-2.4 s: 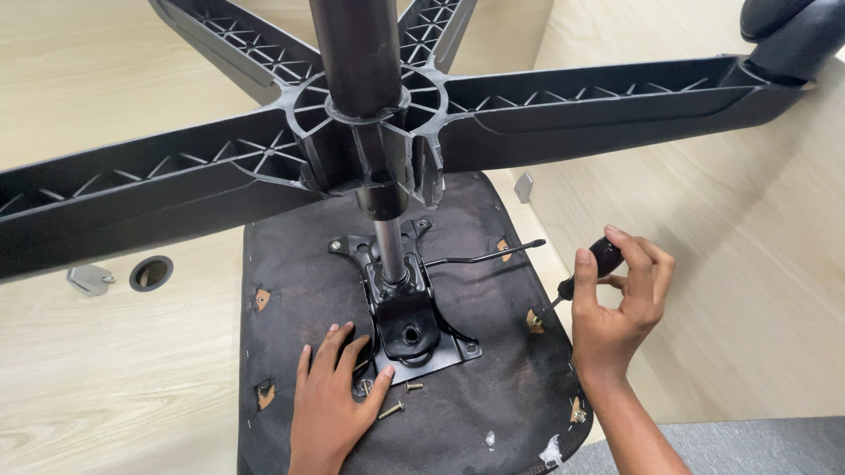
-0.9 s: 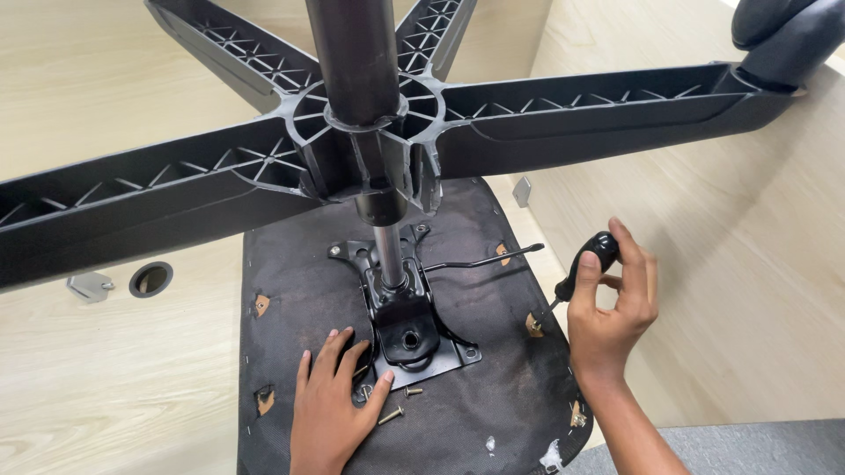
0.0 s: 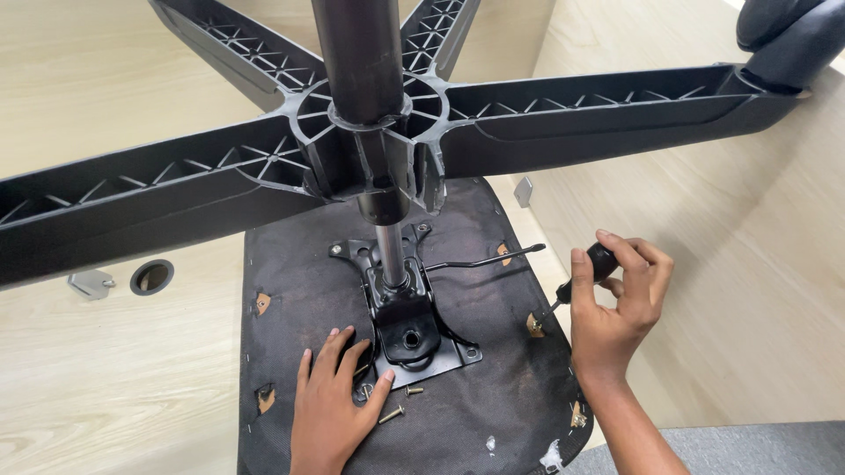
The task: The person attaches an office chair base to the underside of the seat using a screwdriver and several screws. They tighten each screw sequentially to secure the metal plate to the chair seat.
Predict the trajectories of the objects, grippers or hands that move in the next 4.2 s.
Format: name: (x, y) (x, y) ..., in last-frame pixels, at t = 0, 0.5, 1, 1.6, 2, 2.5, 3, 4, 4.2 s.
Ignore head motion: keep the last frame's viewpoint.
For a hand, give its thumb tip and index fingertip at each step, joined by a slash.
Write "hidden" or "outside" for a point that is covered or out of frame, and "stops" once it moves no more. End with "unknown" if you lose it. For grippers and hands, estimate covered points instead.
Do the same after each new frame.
right hand: (581, 257)/(600, 238) (589, 254)/(612, 233) (591, 251)/(610, 230) (601, 260)/(625, 228) (604, 254)/(627, 220) (601, 256)/(622, 225) (602, 259)/(621, 217) (601, 260)/(614, 232) (578, 261)/(604, 241)

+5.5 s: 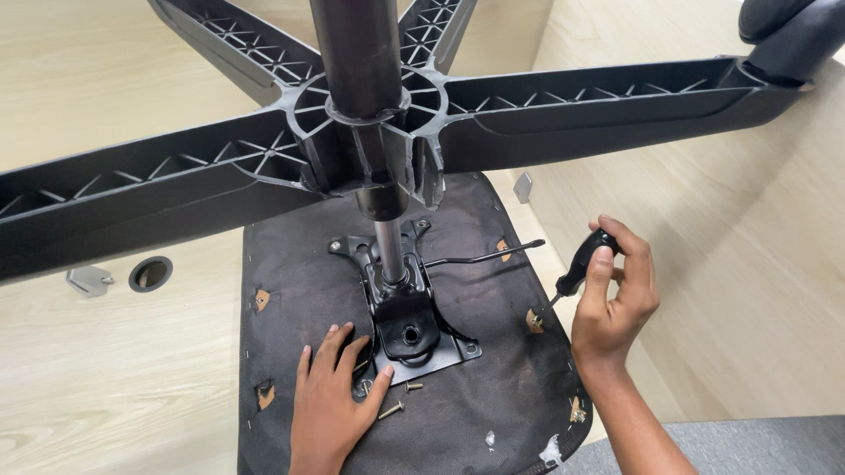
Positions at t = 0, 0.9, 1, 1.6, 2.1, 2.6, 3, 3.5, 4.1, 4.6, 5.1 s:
black-handled screwdriver: (574, 274) (575, 277) (564, 283) (557, 283) (564, 281) (567, 280) (565, 281) (578, 268) (539, 292) (537, 308) (539, 305)
right hand: (602, 248)/(602, 222) (599, 243)/(606, 219) (574, 252)/(596, 233) (574, 249)/(585, 230) (584, 241)/(595, 222) (584, 240)/(600, 218) (578, 243)/(595, 225) (605, 231)/(606, 210) (513, 293)/(526, 284) (526, 317)/(534, 293) (528, 315)/(536, 289)

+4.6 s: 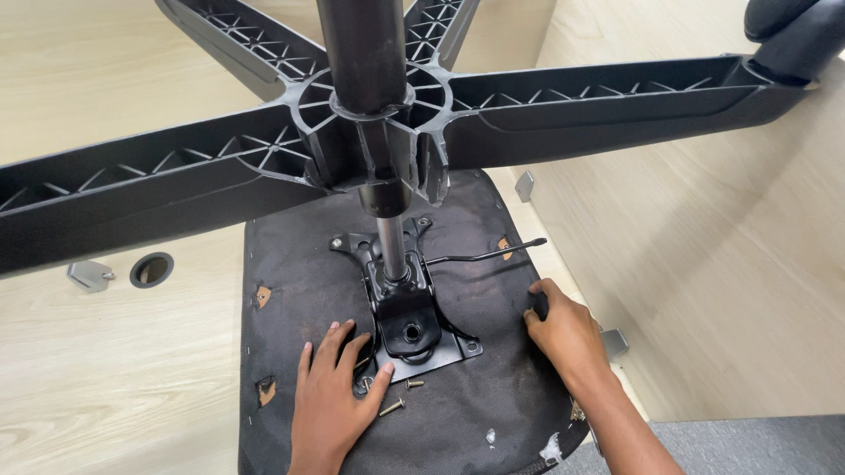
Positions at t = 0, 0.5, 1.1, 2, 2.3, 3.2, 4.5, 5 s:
black-handled screwdriver: (540, 305) (542, 302) (540, 302) (534, 304) (540, 301) (578, 349) (343, 340) (318, 357)
left hand: (386, 367)/(363, 336) (386, 367)/(363, 335) (387, 365)/(364, 334) (386, 366)/(362, 335) (386, 365)/(363, 335) (386, 365)/(364, 333) (344, 356)/(334, 330) (310, 356)/(310, 355)
right hand: (530, 314)/(537, 290) (532, 312)/(539, 286) (531, 318)/(539, 287) (531, 322)/(531, 286) (527, 315)/(542, 285) (540, 302)/(554, 291) (389, 343)/(391, 331) (344, 418)/(321, 362)

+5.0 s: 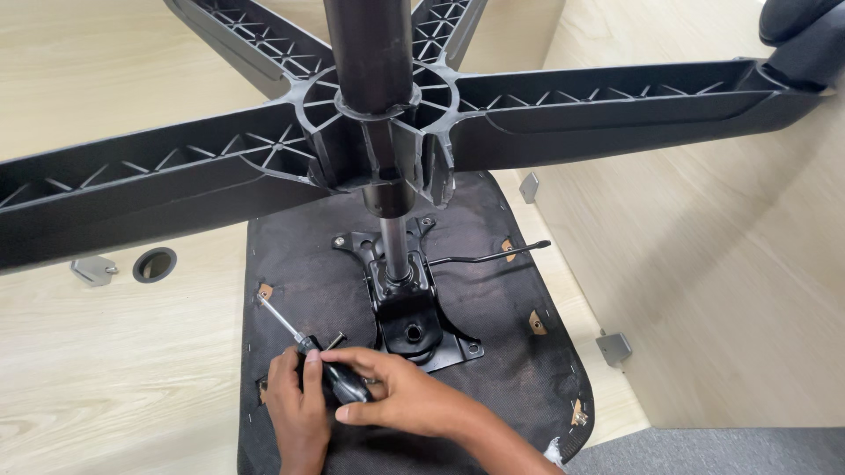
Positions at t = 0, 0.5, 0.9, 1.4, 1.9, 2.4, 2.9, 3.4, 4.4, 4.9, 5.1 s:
black-handled screwdriver: (319, 356) (324, 368) (325, 368) (326, 367) (325, 366) (325, 367) (325, 369) (325, 367) (342, 396) (528, 287) (600, 315)
metal screw: hidden hidden hidden hidden (572, 299) (494, 290) (390, 389) (396, 387) stops
left hand: (311, 355)/(311, 353) (318, 358)/(315, 363) (319, 358)/(316, 362) (318, 357)/(317, 362) (320, 357)/(315, 360) (318, 358)/(315, 362) (319, 359)/(316, 366) (316, 357)/(317, 366) (313, 356)/(326, 371) (325, 354)/(333, 373) (327, 353)/(336, 375)
right hand: (344, 418)/(322, 361) (537, 269)/(542, 272) (573, 296)/(572, 318) (564, 295)/(559, 315) (561, 300)/(567, 297) (490, 293)/(493, 286) (396, 393)/(397, 382) (401, 361)/(389, 337) (357, 392)/(334, 366) (510, 295)/(536, 270) (588, 282)/(585, 294)

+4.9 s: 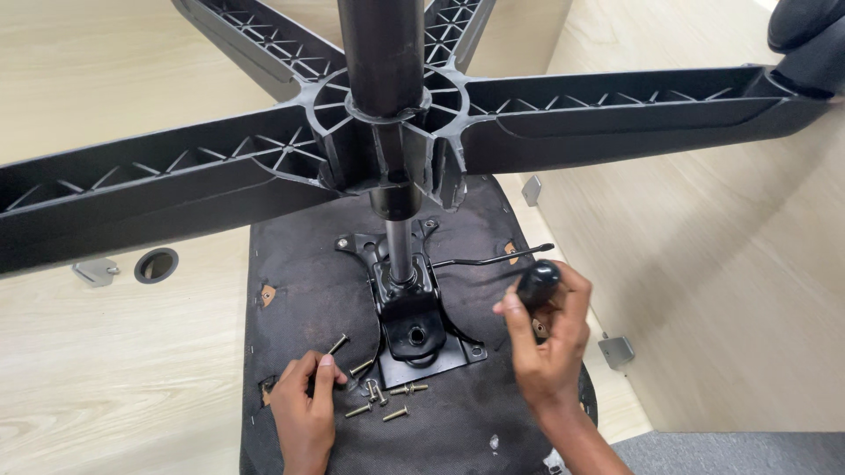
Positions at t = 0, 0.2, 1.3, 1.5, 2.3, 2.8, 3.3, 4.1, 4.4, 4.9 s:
black-handled screwdriver: (533, 290) (605, 318) (606, 335) (614, 342) (626, 349) (623, 350) (614, 328) (628, 372) (637, 386) (637, 395)
right hand: (514, 297)/(541, 273) (593, 286)/(590, 297) (630, 263)/(601, 285) (646, 270)/(619, 289) (666, 278)/(637, 298) (662, 281)/(634, 299) (645, 275)/(620, 307) (699, 300)/(649, 328) (726, 321)/(669, 350) (703, 336)/(666, 368)

